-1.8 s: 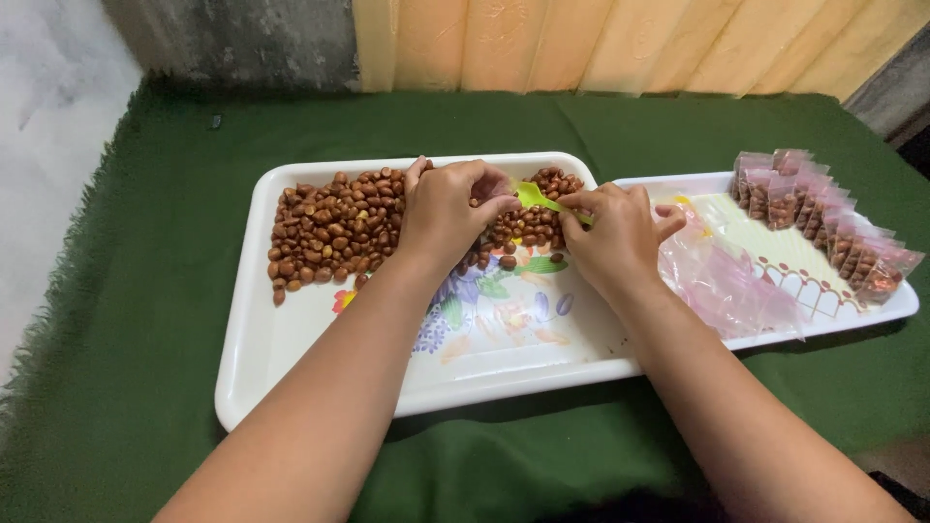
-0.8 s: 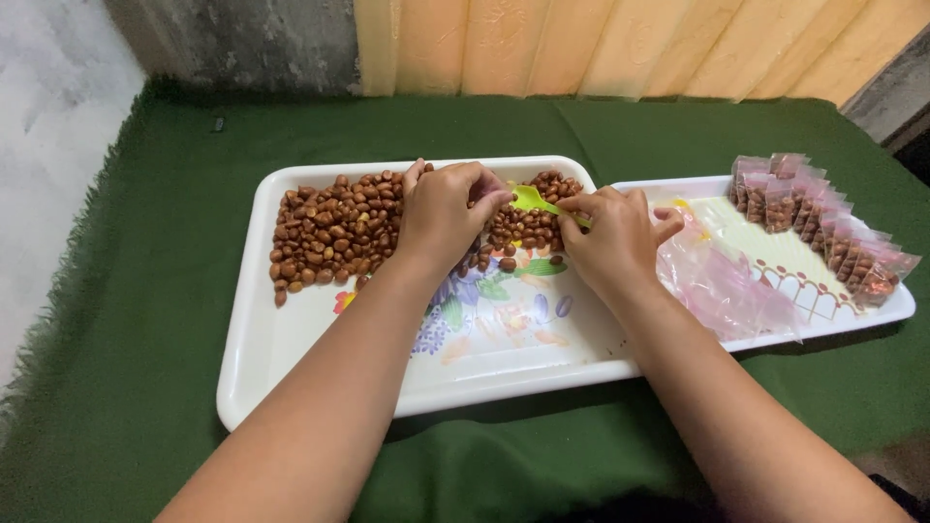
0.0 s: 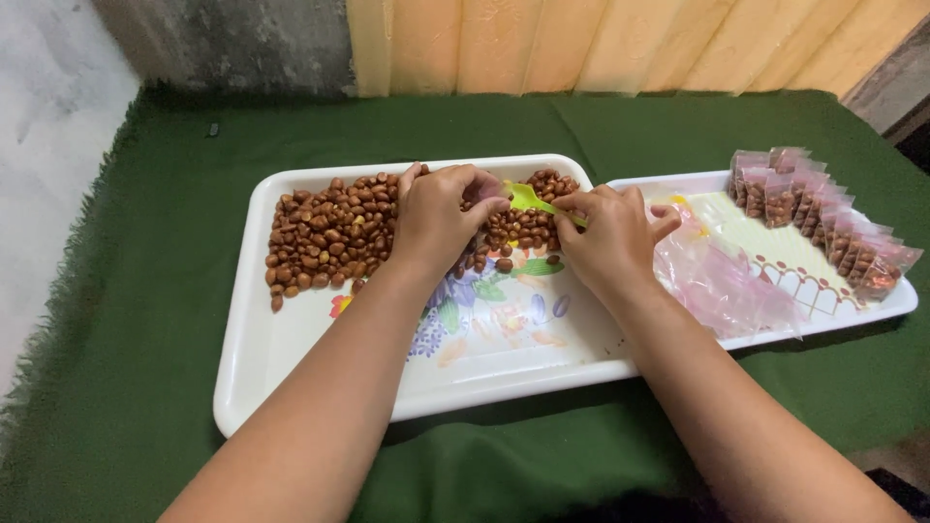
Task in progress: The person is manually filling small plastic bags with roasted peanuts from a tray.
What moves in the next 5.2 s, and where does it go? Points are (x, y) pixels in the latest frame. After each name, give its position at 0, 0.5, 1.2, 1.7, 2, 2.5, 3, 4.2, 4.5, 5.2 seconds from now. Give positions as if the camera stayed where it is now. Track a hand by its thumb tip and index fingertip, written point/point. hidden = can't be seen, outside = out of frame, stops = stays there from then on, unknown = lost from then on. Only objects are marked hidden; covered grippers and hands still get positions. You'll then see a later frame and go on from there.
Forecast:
small lime-green plastic spoon: (536, 202) (540, 203) (534, 210) (544, 191) (544, 195) (541, 206) (540, 183) (543, 173) (546, 208) (552, 223)
left hand: (505, 202)/(495, 190) (507, 203)/(497, 188) (502, 197)/(494, 184) (501, 193)/(488, 177) (506, 190)/(488, 170) (509, 191)/(490, 171) (512, 197)/(489, 182) (515, 204)/(487, 189) (518, 195)/(485, 181) (517, 220)/(512, 174)
right hand: (559, 218)/(560, 208) (559, 218)/(553, 209) (548, 218)/(546, 211) (564, 198)/(560, 192) (568, 200)/(564, 194) (571, 208)/(567, 202) (571, 181)/(565, 176) (578, 170)/(561, 160) (574, 204)/(567, 199) (515, 217)/(518, 212)

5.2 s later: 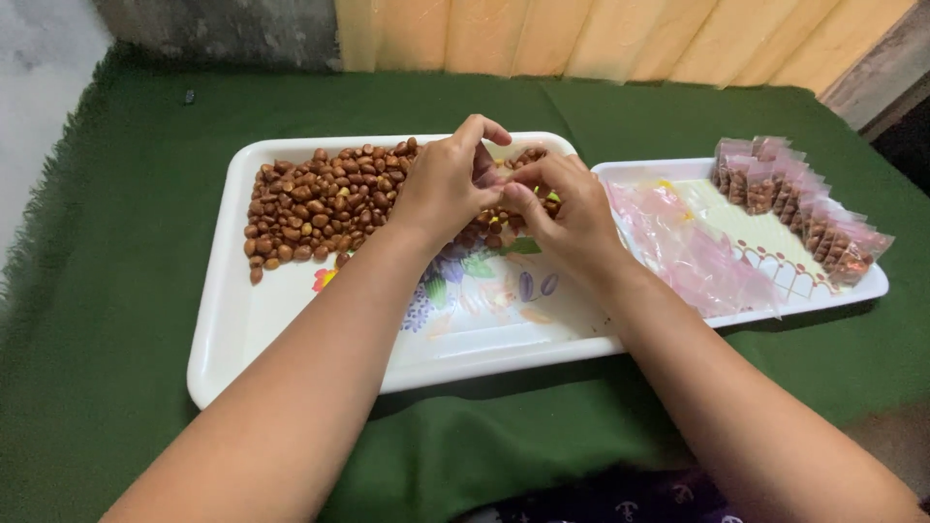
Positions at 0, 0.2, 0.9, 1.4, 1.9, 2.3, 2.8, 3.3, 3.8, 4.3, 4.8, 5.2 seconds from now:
small clear zip bag with peanuts: (491, 183) (504, 184) (503, 191) (514, 182) (534, 162) (537, 157) (532, 157) (479, 131) (514, 161) (532, 160) (525, 166) (521, 178)
left hand: (506, 194)/(502, 146) (517, 214)/(514, 166) (523, 218)/(513, 196) (528, 207)/(524, 196) (532, 154)/(530, 176) (529, 159)/(531, 159) (530, 163)/(525, 165) (467, 124)/(478, 124) (500, 145)/(509, 131) (521, 169)/(522, 161) (525, 171)/(522, 157) (522, 169)/(520, 165)
right hand: (505, 189)/(508, 185) (517, 182)/(518, 185) (510, 183)/(517, 183) (521, 173)/(521, 173) (548, 155)/(544, 161) (551, 149)/(548, 158) (542, 151)/(537, 164) (557, 156)/(547, 155) (543, 164)/(539, 169) (546, 160)/(541, 166) (535, 162)/(538, 168) (534, 167)/(533, 165)

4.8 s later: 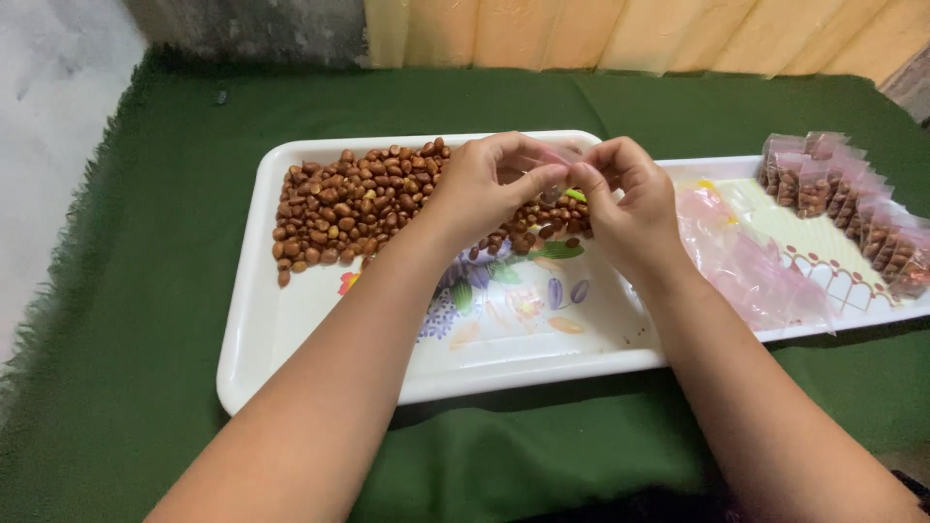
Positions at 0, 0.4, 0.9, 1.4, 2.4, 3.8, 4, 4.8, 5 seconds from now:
small clear zip bag with peanuts: (561, 170) (556, 182) (563, 185) (559, 194) (566, 199) (567, 190) (562, 186) stops
left hand: (561, 175)/(558, 160) (558, 173)/(556, 169) (550, 176)/(551, 172) (556, 185)/(552, 183) (562, 200)/(554, 198) (569, 189)/(540, 185) (567, 183)/(532, 182) (556, 189)/(560, 187) (559, 199)/(560, 200)

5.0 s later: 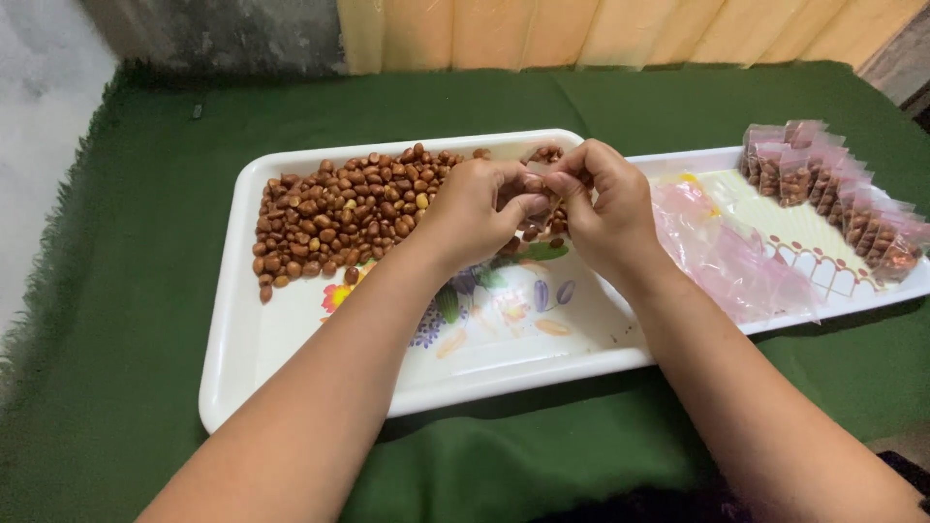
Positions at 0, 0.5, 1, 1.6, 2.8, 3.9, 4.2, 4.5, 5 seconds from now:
small clear zip bag with peanuts: (535, 183) (538, 175) (521, 192) (511, 197) (507, 202) (518, 210) (518, 213) (510, 224) (517, 223)
left hand: (535, 200)/(537, 201) (541, 161)/(547, 189) (507, 123)/(514, 204) (507, 122)/(505, 213) (498, 132)/(504, 210) (509, 145)/(505, 219) (512, 142)/(511, 218) (499, 142)/(498, 220) (517, 147)/(503, 215)
right hand: (549, 174)/(549, 183) (547, 166)/(552, 177) (542, 173)/(524, 187) (571, 156)/(544, 183) (558, 162)/(533, 195) (526, 184)/(521, 217) (536, 177)/(522, 228) (519, 194)/(519, 237) (521, 200)/(526, 230)

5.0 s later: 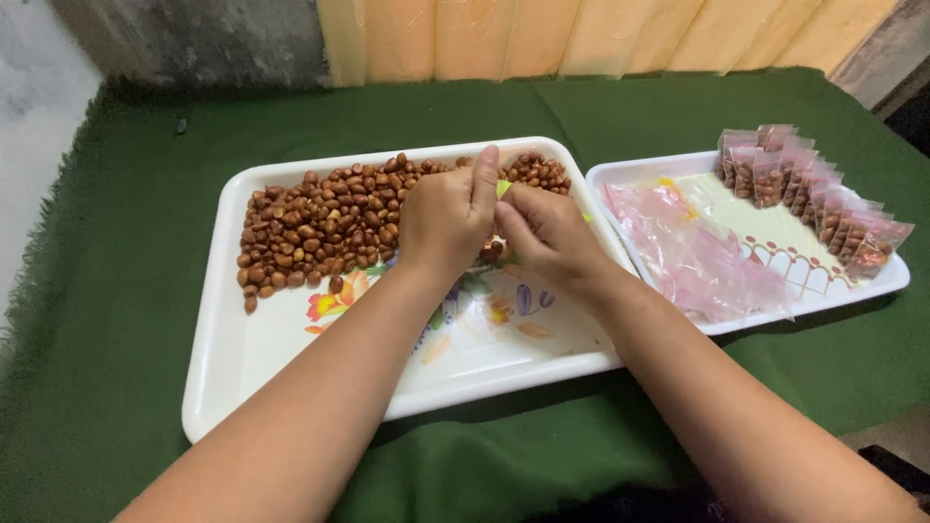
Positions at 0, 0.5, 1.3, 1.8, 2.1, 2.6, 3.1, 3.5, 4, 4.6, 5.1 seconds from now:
small clear zip bag with peanuts: (496, 230) (490, 231) (491, 230) (485, 225) (518, 160) (520, 182) (515, 177) (457, 131) (523, 137) (576, 148) (511, 179)
left hand: (491, 155)/(483, 222) (482, 151)/(481, 215) (488, 152)/(482, 217) (467, 142)/(485, 223) (526, 179)/(509, 183) (520, 209)/(519, 207) (519, 202)/(513, 195) (447, 139)/(458, 139) (529, 151)/(517, 128) (559, 152)/(555, 144) (508, 178)/(505, 182)
right hand: (498, 207)/(505, 237) (496, 201)/(503, 251) (504, 196)/(501, 248) (499, 206)/(501, 245) (536, 168)/(529, 191) (515, 177)/(517, 186) (524, 165)/(522, 179) (557, 152)/(557, 133) (541, 152)/(539, 137) (604, 143)/(602, 137) (519, 207)/(524, 188)

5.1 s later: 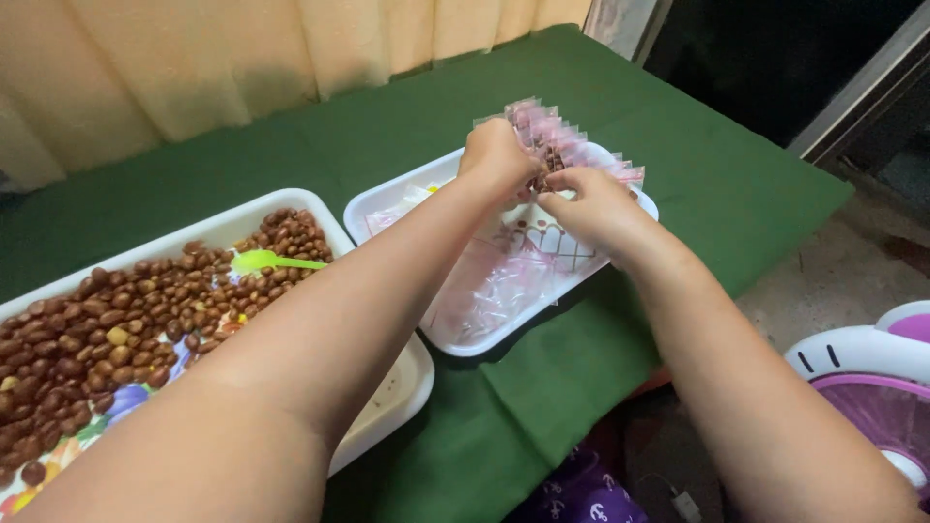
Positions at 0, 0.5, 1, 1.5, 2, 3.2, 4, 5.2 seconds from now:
small clear zip bag with peanuts: (533, 177) (539, 164) (741, 170) stops
small empty clear zip bag: hidden hidden hidden hidden (652, 209) (537, 193) (531, 186) (526, 193)
left hand: (530, 176)/(527, 180) (542, 166)/(528, 161) (542, 146)/(543, 146) (529, 186)/(536, 186) (549, 191)/(553, 190) (539, 181)/(526, 179) (529, 189)/(536, 175) (536, 214)/(532, 174)
right hand: (540, 204)/(545, 187) (534, 207)/(542, 187) (554, 210)/(557, 195) (615, 222)/(621, 204) (656, 193)/(649, 184) (548, 186)/(543, 190) (545, 195)/(544, 189) (539, 202)/(545, 205)

